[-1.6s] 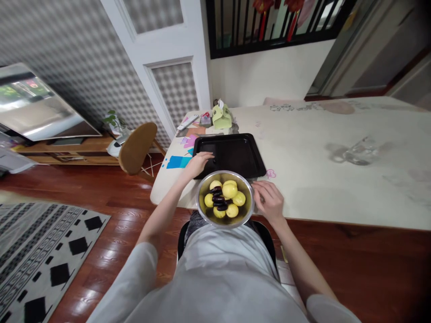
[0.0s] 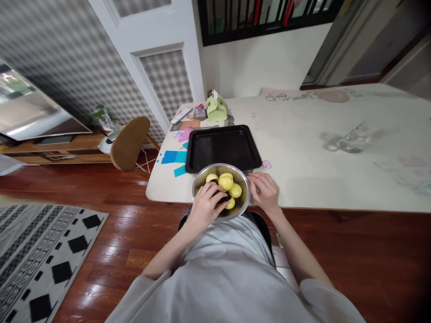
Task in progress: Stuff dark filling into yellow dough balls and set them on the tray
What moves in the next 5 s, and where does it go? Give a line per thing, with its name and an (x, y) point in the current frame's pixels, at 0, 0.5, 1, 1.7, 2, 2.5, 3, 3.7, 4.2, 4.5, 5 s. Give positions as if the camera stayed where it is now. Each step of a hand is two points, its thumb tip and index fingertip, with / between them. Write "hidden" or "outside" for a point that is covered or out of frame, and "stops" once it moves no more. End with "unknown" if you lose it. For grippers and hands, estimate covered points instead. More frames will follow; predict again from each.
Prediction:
handful of dark filling pieces: (215, 192) (215, 192) (215, 192) (215, 192) (215, 192) (215, 194) (218, 195) (219, 195) (220, 196) stops
left hand: (229, 201)/(229, 197) (213, 195)/(216, 192) (196, 195)/(206, 186) (196, 195)/(205, 186) (196, 195)/(205, 185) (229, 208)/(222, 176) (230, 199)/(219, 181) (227, 199)/(220, 188) (226, 200)/(222, 194) (222, 201)/(222, 197) (223, 204)/(221, 198)

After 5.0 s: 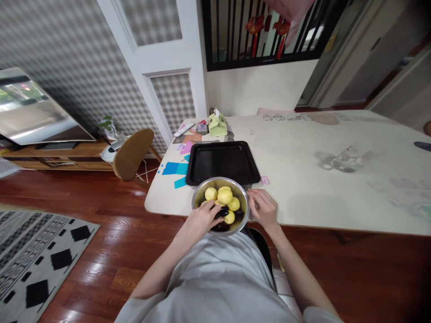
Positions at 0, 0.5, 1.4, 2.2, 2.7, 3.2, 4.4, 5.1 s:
handful of dark filling pieces: (220, 213) (198, 193) (202, 175) stops
few dark filling pieces: hidden (222, 214) (222, 214) (222, 214) (222, 214) (221, 219) (195, 180) (196, 180)
left hand: (221, 218)/(220, 212) (207, 190)/(206, 191) (205, 174)/(203, 169) (215, 218)/(221, 209) (218, 228)/(229, 222) (223, 229)/(228, 221) (201, 182)/(200, 180) (200, 181)/(201, 180)

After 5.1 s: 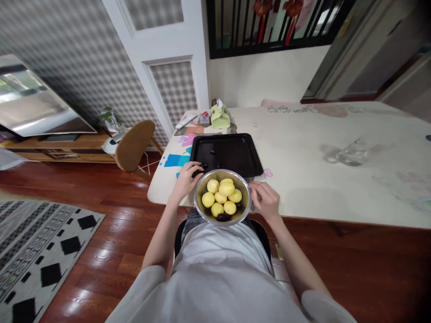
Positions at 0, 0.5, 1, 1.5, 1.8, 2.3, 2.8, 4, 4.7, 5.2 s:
dark oblong filling piece: (224, 217) (224, 216) (220, 203) (201, 169) (202, 169) (202, 169) (202, 169) hidden hidden hidden
dark oblong filling piece: (239, 206) (239, 206) (239, 206) (239, 206) (239, 206) hidden hidden (201, 166) (196, 169) hidden
left hand: (202, 173)/(204, 172) (222, 221)/(225, 216) (218, 205)/(222, 202) (198, 170)/(200, 168) (203, 173)/(205, 165) (238, 212)/(240, 206) (241, 205)/(240, 207) (201, 165)/(202, 165) (193, 170)/(195, 169) (193, 171)/(195, 168)
right hand: (254, 189)/(246, 187) (254, 189)/(246, 187) (254, 189)/(247, 187) (254, 189)/(246, 187) (254, 189)/(246, 187) (253, 189)/(246, 187) (254, 190)/(246, 187) (253, 189)/(246, 187) (221, 169)/(217, 162) (206, 163)/(195, 161)

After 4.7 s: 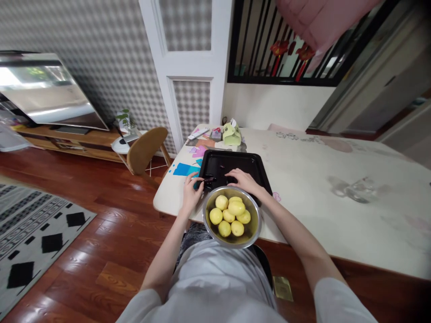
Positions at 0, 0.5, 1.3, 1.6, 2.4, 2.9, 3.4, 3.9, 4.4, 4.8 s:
steel bowl: (232, 217) (232, 217) (232, 217) (232, 217) (231, 216) (248, 174) (243, 167) (250, 165) (256, 162) (273, 155)
dark oblong filling piece: (222, 167) (218, 167) (212, 168) (209, 175) hidden hidden hidden hidden hidden hidden
yellow dough ball: hidden hidden hidden hidden hidden hidden hidden (250, 177) (256, 187) (259, 190)
bunch of yellow dough balls: (230, 215) (230, 215) (230, 215) (230, 215) (235, 212) (249, 174) (246, 167) (250, 167) (250, 172) (246, 169)
left hand: (202, 182)/(204, 181) (201, 183)/(204, 180) (202, 184)/(205, 180) (201, 184)/(205, 180) (243, 228)/(244, 199) (256, 190)/(243, 164) (253, 182)/(239, 159) (256, 185)/(240, 160) (255, 187)/(242, 164) (254, 185)/(242, 164)
right hand: (228, 185)/(225, 178) (214, 177)/(204, 173) (211, 172)/(208, 170) (211, 174)/(208, 175) (251, 209)/(249, 215) (268, 170)/(266, 172) (260, 161)/(259, 159) (262, 157)/(261, 153) (266, 155)/(265, 150) (287, 154)/(288, 145)

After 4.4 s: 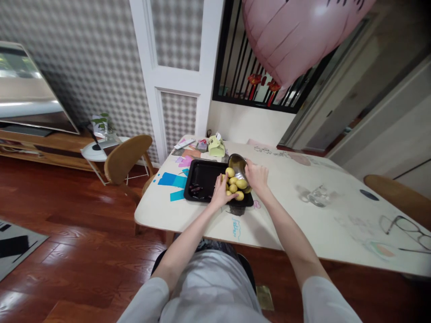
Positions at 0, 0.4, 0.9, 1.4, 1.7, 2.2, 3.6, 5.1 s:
steel bowl: (239, 172) (253, 167) (252, 197) (225, 219) (222, 221) (227, 225) (226, 225) (216, 225)
yellow dough ball: (240, 196) (242, 198) (242, 198) (242, 198) (242, 198) (241, 198) (231, 224) (227, 226)
yellow dough ball: hidden (229, 193) (242, 193) (242, 193) (242, 193) (242, 193) (242, 193) hidden
yellow dough ball: (233, 188) (242, 193) stops
left hand: (239, 196)/(227, 174) (238, 194)/(227, 174) (228, 197)/(220, 179) (212, 209)/(213, 193) (211, 211)/(212, 195) (209, 221)/(218, 209) (209, 230)/(220, 224) (222, 191)/(229, 186)
right hand: (248, 166)/(246, 161) (264, 165)/(265, 158) (270, 194)/(267, 188) (242, 207)/(236, 207) (241, 212)/(239, 221) (246, 200)/(241, 193) (232, 225)/(224, 221) (227, 232)/(218, 222)

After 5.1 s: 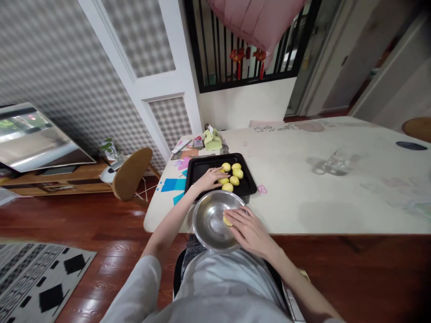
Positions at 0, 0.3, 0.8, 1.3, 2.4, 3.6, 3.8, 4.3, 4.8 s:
yellow dough ball: (228, 220) (227, 219) (227, 219) (226, 218) (228, 222) (219, 230) stops
yellow dough ball: hidden hidden (215, 197) (218, 208) (223, 207) (225, 210) (226, 210) (225, 209) (220, 207)
yellow dough ball: (228, 188) (228, 188) (228, 188) (228, 188) (228, 188) (221, 191) (215, 201) (213, 209) (209, 210)
left hand: (224, 185)/(230, 177) (223, 184)/(227, 176) (219, 202)/(218, 189) (220, 212)/(224, 203) (220, 206)/(225, 197) (222, 193)/(221, 185) (216, 205)/(216, 198) (215, 213)/(216, 203) (214, 213)/(217, 204)
right hand: (231, 226)/(220, 217) (230, 226)/(220, 217) (229, 226)/(219, 217) (231, 225)/(221, 214) (232, 222)/(223, 212) (234, 222)/(224, 217) (234, 223)/(225, 217) (235, 223)/(225, 217) (242, 192)/(235, 184)

